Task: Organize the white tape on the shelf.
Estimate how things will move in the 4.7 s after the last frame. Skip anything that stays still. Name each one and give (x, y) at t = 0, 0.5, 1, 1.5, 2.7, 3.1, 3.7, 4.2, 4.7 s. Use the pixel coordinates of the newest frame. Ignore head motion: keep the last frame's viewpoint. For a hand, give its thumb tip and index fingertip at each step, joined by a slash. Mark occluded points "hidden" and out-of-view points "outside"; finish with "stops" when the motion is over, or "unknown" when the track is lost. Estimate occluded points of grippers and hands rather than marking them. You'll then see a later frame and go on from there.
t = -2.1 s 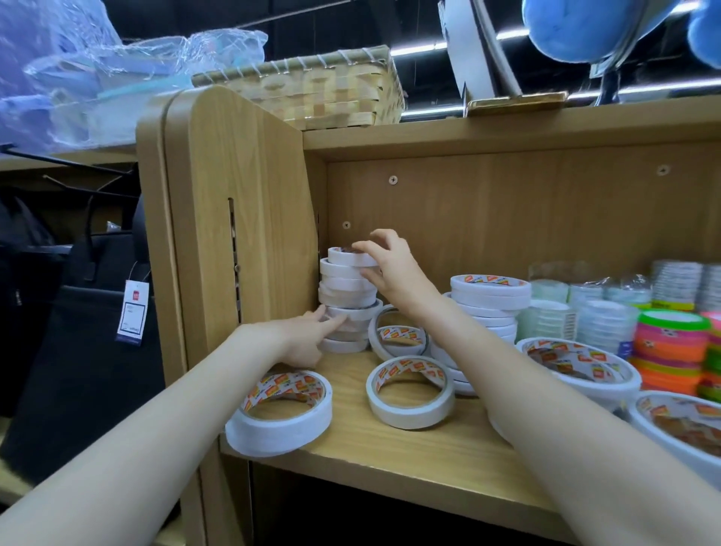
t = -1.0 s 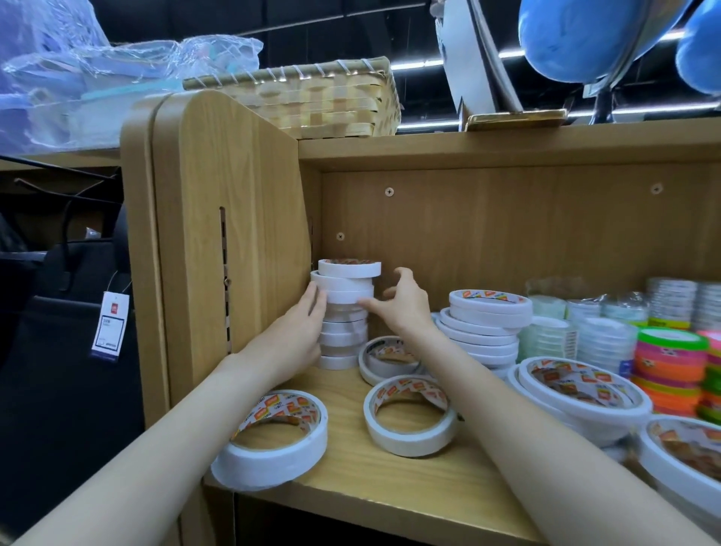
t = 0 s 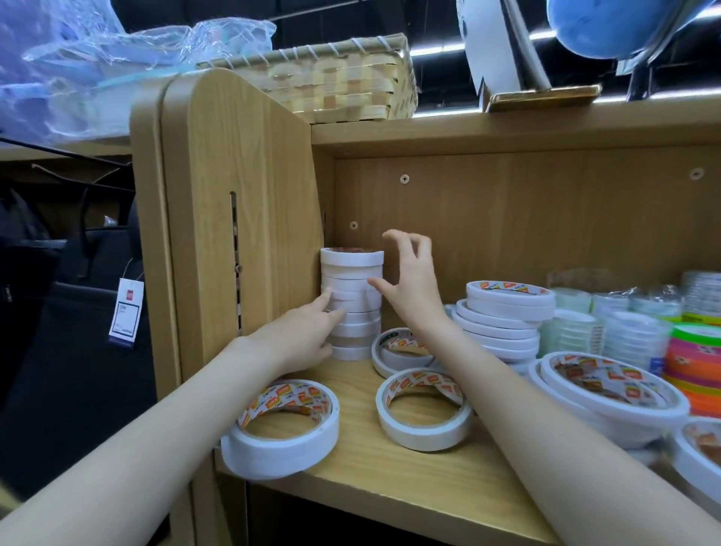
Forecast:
bunch of white tape rolls: (351, 270) (351, 269) (377, 243) (392, 238) (353, 282) stops
thin white tape roll: (360, 315) (360, 315) (360, 315) (352, 266) (295, 377) stops
left hand: (332, 337)/(347, 303) (332, 327)/(346, 286) (339, 291)/(348, 265) (344, 265)/(344, 264) (335, 326)/(331, 317) (317, 332)/(331, 341) (323, 322)/(334, 330) (336, 311)/(339, 277) (338, 304)/(335, 264)
right hand: (367, 276)/(379, 236) (364, 284)/(361, 270) (390, 259)/(373, 232) (399, 255)/(387, 226) (353, 331)/(379, 302) (345, 352)/(379, 303) (354, 292)/(380, 284) (360, 273)/(384, 247) (366, 277)/(387, 263)

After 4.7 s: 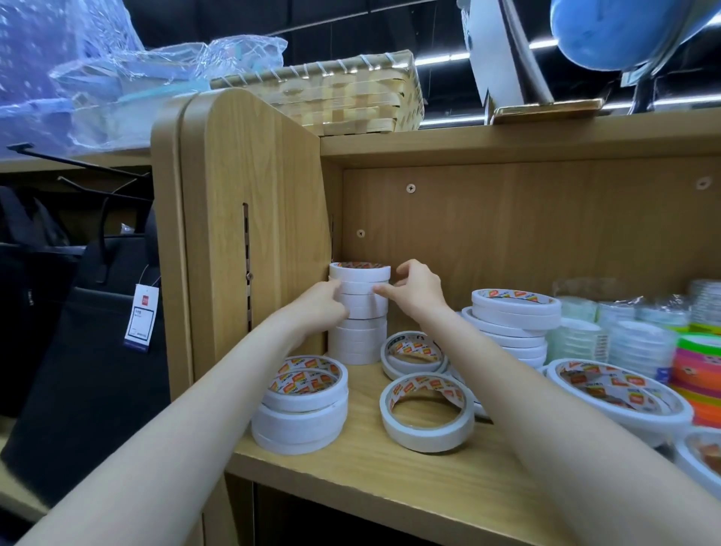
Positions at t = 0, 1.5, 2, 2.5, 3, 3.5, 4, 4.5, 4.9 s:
thin white tape roll: (304, 382) (327, 378) (332, 383) (333, 379) (316, 380) (286, 375) (286, 375) (334, 385) (329, 388)
white tape roll: (427, 412) (427, 412) (405, 366) (407, 340) (401, 346) (425, 349) stops
white tape roll: (516, 307) (516, 307) (516, 307) (516, 307) (516, 307) (520, 316) (484, 264) (409, 321) (425, 332)
thin white tape roll: (504, 326) (504, 326) (504, 326) (504, 326) (504, 326) (504, 326) (504, 326) (504, 326) (426, 271)
left hand: (345, 311)/(343, 272) (348, 415)/(354, 366) (349, 422)/(349, 362) (346, 429)/(349, 360) (304, 432)/(324, 378) (422, 376)/(422, 341) (395, 335)/(401, 319) (342, 346)/(349, 343) (343, 350)/(348, 355)
right hand: (373, 284)/(393, 271) (399, 353)/(394, 349) (411, 361)/(408, 364) (420, 331)/(412, 329) (405, 371)/(395, 361) (521, 294)/(503, 281) (503, 268)/(489, 260) (428, 318)/(415, 309) (436, 290)/(433, 280)

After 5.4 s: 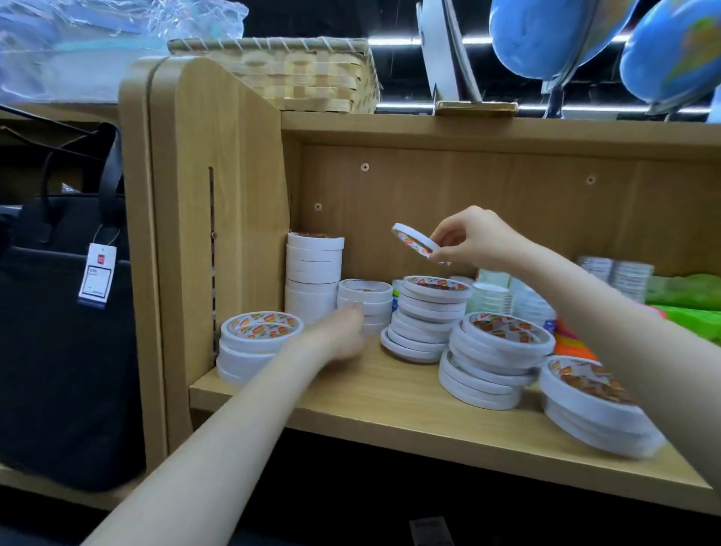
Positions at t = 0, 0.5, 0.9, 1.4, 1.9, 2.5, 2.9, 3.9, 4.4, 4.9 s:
thin white tape roll: (261, 331) (261, 331) (261, 331) (261, 331) (261, 331) (273, 334) (281, 337) (265, 337) stops
short stack of wide white tape rolls: (255, 362) (255, 362) (255, 362) (255, 362) (255, 362) (255, 362) (269, 370) (256, 374) stops
thin white tape roll: (419, 242) (435, 262) (435, 278) (432, 279) (407, 277) (375, 275) (374, 276) (301, 266) stops
tall stack of thin white tape rolls: (427, 320) (427, 320) (427, 320) (426, 320) (405, 315) (371, 320) (366, 318) (300, 305) stops
left hand: (358, 329)/(357, 314) (356, 293)/(369, 273) (353, 309)/(363, 286) (422, 345)/(396, 296) (429, 352)/(368, 299) (322, 341)/(297, 319) (287, 367)/(304, 320) (288, 303)/(293, 250) (292, 311)/(293, 275) (278, 302)/(305, 256)
right hand: (430, 259)/(428, 254) (446, 277)/(444, 269) (445, 285)/(443, 282) (446, 301)/(442, 290) (427, 305)/(436, 292) (383, 315)/(408, 260) (360, 362)/(411, 270) (311, 311)/(325, 267) (307, 326)/(318, 273) (293, 347)/(316, 275)

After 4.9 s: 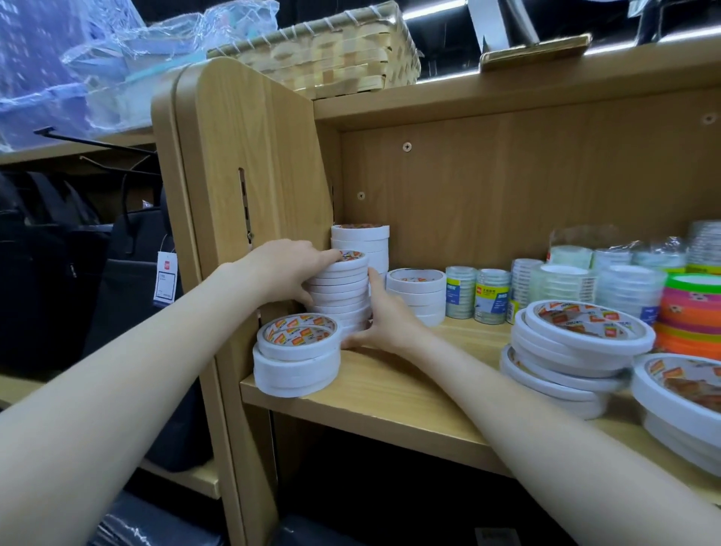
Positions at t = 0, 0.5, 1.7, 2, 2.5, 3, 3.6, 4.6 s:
left hand: (320, 296)/(345, 248) (319, 300)/(345, 250) (335, 284)/(338, 259) (331, 276)/(331, 253) (297, 309)/(306, 303) (288, 378)/(284, 333) (280, 371)/(266, 329) (282, 365)/(261, 315)
right hand: (338, 342)/(359, 266) (346, 328)/(362, 297) (342, 278)/(361, 267) (342, 263)/(364, 248) (351, 318)/(344, 292) (322, 359)/(322, 338) (318, 362)/(334, 321) (310, 350)/(339, 330)

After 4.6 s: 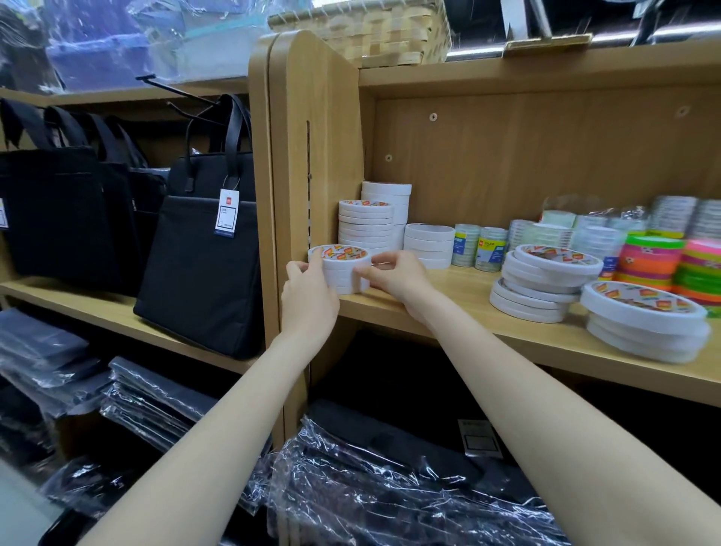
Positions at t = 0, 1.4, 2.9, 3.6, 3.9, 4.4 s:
medium stack of white tape rolls: (543, 283) (546, 279) (419, 253) stops
left hand: (330, 275)/(315, 238) (582, 314)/(494, 240) (410, 260)/(392, 251) (414, 255)/(393, 247) (410, 246)/(392, 247) (454, 276)/(452, 251)
right hand: (351, 267)/(370, 259) (576, 277)/(561, 262) (424, 269)/(438, 242) (430, 244)/(438, 226) (431, 235)/(436, 228) (573, 236)/(560, 219)

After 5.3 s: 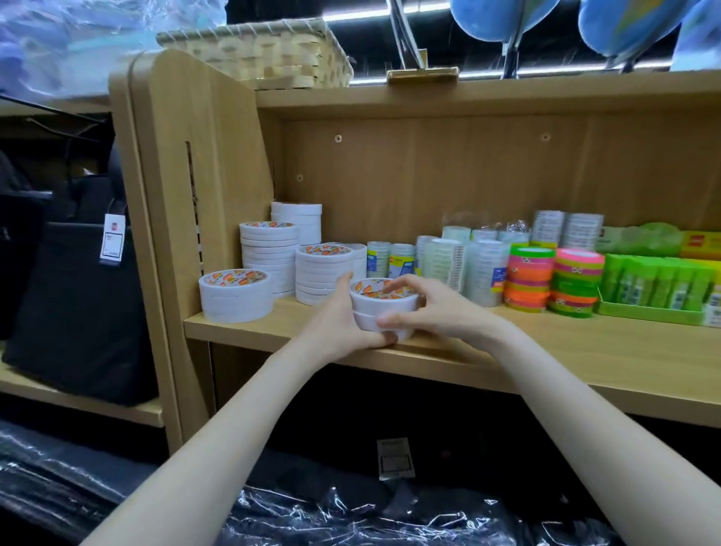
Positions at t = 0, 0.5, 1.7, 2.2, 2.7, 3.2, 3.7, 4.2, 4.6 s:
stack of three white tape rolls: (383, 308) (371, 304) (342, 229) stops
left hand: (397, 335)/(357, 267) (347, 334)/(344, 275) (310, 216)/(310, 208) (315, 227)/(319, 231) (285, 214)/(285, 199) (275, 211)/(276, 210) (278, 236)/(277, 227) (271, 238)/(276, 219) (268, 241)/(273, 222)
right hand: (374, 319)/(378, 294) (376, 329)/(372, 280) (344, 239)/(356, 213) (348, 240)/(358, 207) (342, 222)/(351, 221) (314, 205)/(311, 201) (304, 204)/(306, 205) (349, 241)/(360, 219) (351, 251)/(357, 218)

